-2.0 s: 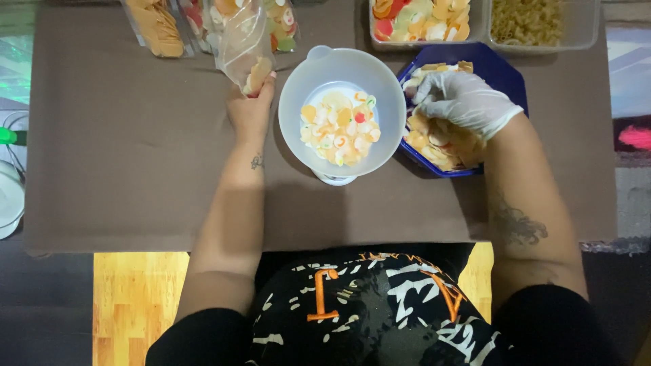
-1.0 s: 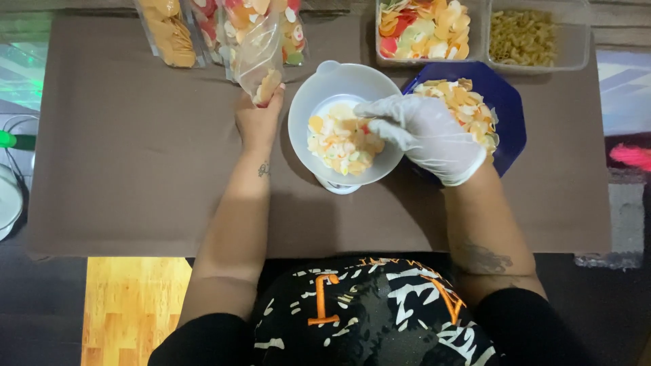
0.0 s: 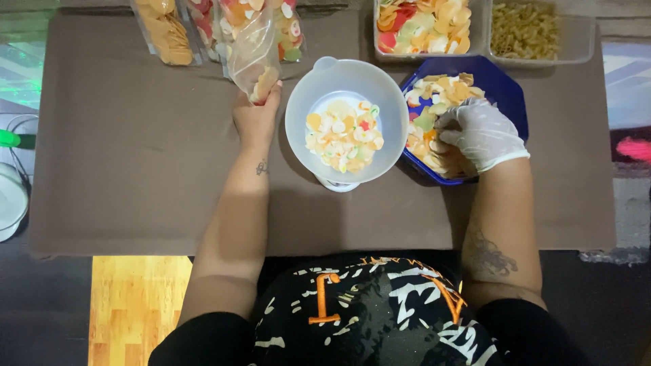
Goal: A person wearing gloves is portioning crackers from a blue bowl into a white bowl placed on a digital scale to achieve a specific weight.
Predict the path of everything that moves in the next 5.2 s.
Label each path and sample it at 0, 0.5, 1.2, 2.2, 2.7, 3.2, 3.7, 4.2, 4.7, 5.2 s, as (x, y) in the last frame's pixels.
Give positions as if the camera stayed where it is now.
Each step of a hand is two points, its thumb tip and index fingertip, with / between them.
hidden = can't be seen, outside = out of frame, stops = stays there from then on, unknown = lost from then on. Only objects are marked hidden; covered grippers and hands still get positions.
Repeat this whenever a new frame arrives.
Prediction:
clear plastic zip pouch: (254, 60) (253, 59) (253, 57) (260, 60) (260, 60) (275, 64) (277, 66) (272, 62) (167, 38) (262, 68)
left hand: (280, 87)/(262, 84) (279, 84)/(262, 81) (282, 84)/(262, 84) (284, 87)/(263, 79) (282, 85)/(262, 76) (283, 87)/(270, 70) (282, 89)/(274, 71) (282, 85)/(266, 67) (227, 62)/(194, 60) (262, 97)/(244, 80)
right hand: (443, 135)/(442, 127) (423, 121)/(426, 117) (429, 146)/(421, 128) (381, 123)/(377, 118) (359, 159)/(354, 137) (341, 109)/(334, 109) (283, 53)/(286, 26) (364, 133)/(357, 122) (368, 131)/(364, 125) (357, 110)/(351, 104)

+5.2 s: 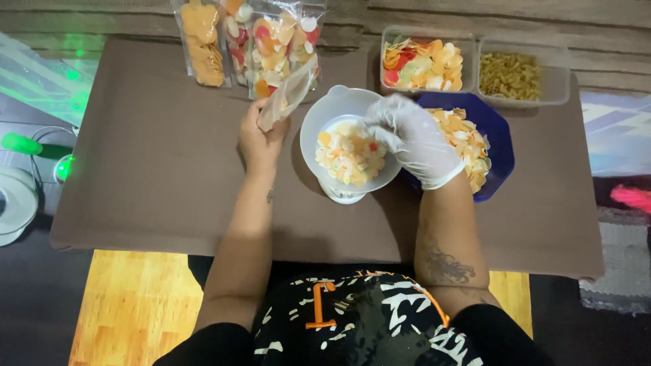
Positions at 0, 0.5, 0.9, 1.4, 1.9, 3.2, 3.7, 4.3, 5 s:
clear plastic zip pouch: (287, 94) (308, 109) (269, 64) (308, 91) (318, 102) (315, 98) (317, 101) (319, 102) (311, 89)
left hand: (284, 117)/(270, 102) (290, 119)/(279, 98) (293, 94)/(261, 87) (295, 108)/(286, 90) (296, 107)/(294, 90) (305, 114)/(297, 95) (303, 115)/(297, 95) (308, 112)/(299, 96) (304, 113)/(292, 98)
right hand: (366, 130)/(361, 125) (344, 95)/(352, 94) (353, 138)/(358, 139) (350, 145)/(353, 139) (360, 89)/(361, 92) (357, 141)/(359, 135) (346, 82)/(342, 75) (349, 83)/(345, 76) (347, 148)/(346, 139)

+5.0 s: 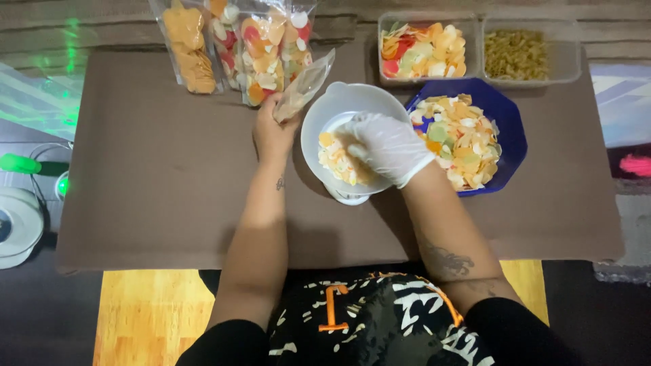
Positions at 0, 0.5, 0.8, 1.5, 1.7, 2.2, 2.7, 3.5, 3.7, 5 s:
clear plastic zip pouch: (304, 87) (300, 87) (306, 88) (327, 110) (329, 112) (324, 112) (288, 81) (322, 103) (329, 110) (277, 75)
left hand: (298, 113)/(285, 98) (297, 111)/(283, 97) (298, 105)/(286, 87) (301, 108)/(296, 93) (303, 106)/(295, 90) (304, 105)/(297, 92) (304, 108)/(286, 92) (297, 106)/(293, 90) (299, 106)/(295, 92) (293, 102)/(269, 91)
right hand: (346, 147)/(345, 137) (342, 147)/(340, 138) (352, 118)/(346, 107) (370, 111)/(368, 98) (369, 113)/(368, 99) (364, 116)/(367, 103) (348, 152)/(347, 135) (371, 115)/(369, 100) (379, 111)/(378, 92) (351, 159)/(346, 149)

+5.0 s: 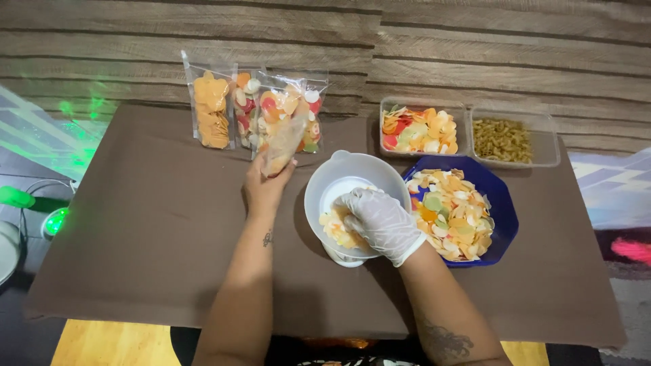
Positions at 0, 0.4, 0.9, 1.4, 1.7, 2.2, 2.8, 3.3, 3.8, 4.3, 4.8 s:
clear plastic zip pouch: (285, 141) (314, 167) (322, 177) (277, 142) (279, 138) (313, 160) (324, 178) (324, 180) (280, 141) (308, 156) (326, 183)
left hand: (296, 165)/(275, 154) (295, 168)/(292, 157) (301, 167)/(294, 156) (295, 168)/(280, 159) (300, 170)/(283, 161) (303, 175)/(295, 161) (299, 170)/(296, 158) (300, 171)/(296, 161) (307, 170)/(293, 165) (304, 175)/(290, 161) (300, 171)/(297, 161)
right hand: (346, 221)/(342, 211) (346, 218)/(345, 208) (362, 191)/(367, 182) (350, 207)/(348, 189) (357, 237)/(358, 219) (351, 207)/(348, 199) (372, 176)/(374, 174) (366, 186)/(372, 172) (351, 232)/(348, 216) (346, 225)/(349, 217) (358, 186)/(376, 178)

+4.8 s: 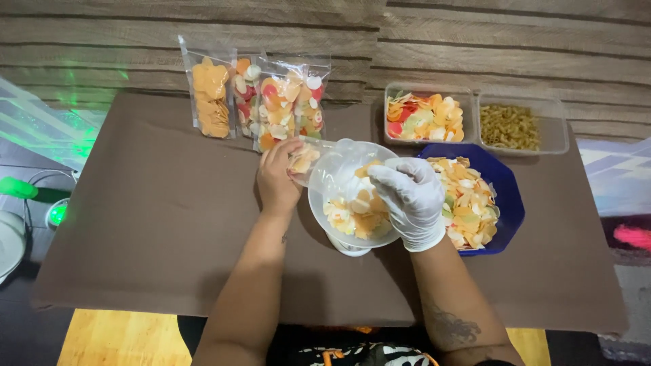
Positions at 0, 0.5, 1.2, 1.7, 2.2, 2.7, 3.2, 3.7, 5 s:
clear plastic zip pouch: (331, 169) (328, 165) (322, 160) (322, 156) (321, 153) (332, 169) (331, 169) (317, 154) (331, 172)
pinch of colorful crackers: (366, 171) (320, 164) hidden hidden hidden hidden hidden hidden hidden
right hand: (364, 172)/(382, 163) (367, 173)/(375, 157) (343, 228)/(341, 217) (347, 205)/(337, 193) (349, 202)/(345, 191) (374, 182)/(381, 164) (372, 184)/(374, 166) (364, 206)/(368, 192) (355, 190)/(356, 176)

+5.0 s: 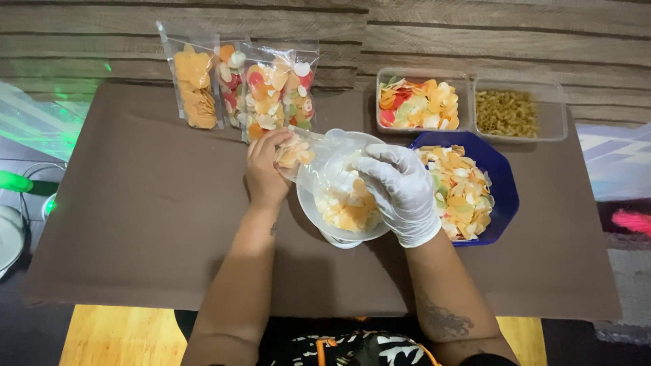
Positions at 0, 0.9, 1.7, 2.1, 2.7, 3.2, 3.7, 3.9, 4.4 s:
clear plastic zip pouch: (320, 163) (226, 116) (314, 149) (317, 155) (298, 121) (303, 126) (324, 155) stops
left hand: (303, 151)/(291, 137) (280, 140)/(267, 137) (295, 151)/(286, 137) (294, 150)/(287, 140) (297, 151)/(278, 139) (300, 151)/(280, 141) (299, 151)/(291, 143) stops
right hand: (344, 181)/(345, 167) (352, 219)/(348, 199) (360, 169)/(358, 158) (367, 163)/(365, 146) (359, 197)/(359, 178) (353, 201)/(350, 188) (367, 165)/(366, 156) (362, 158)/(369, 154) (366, 157)/(373, 145)

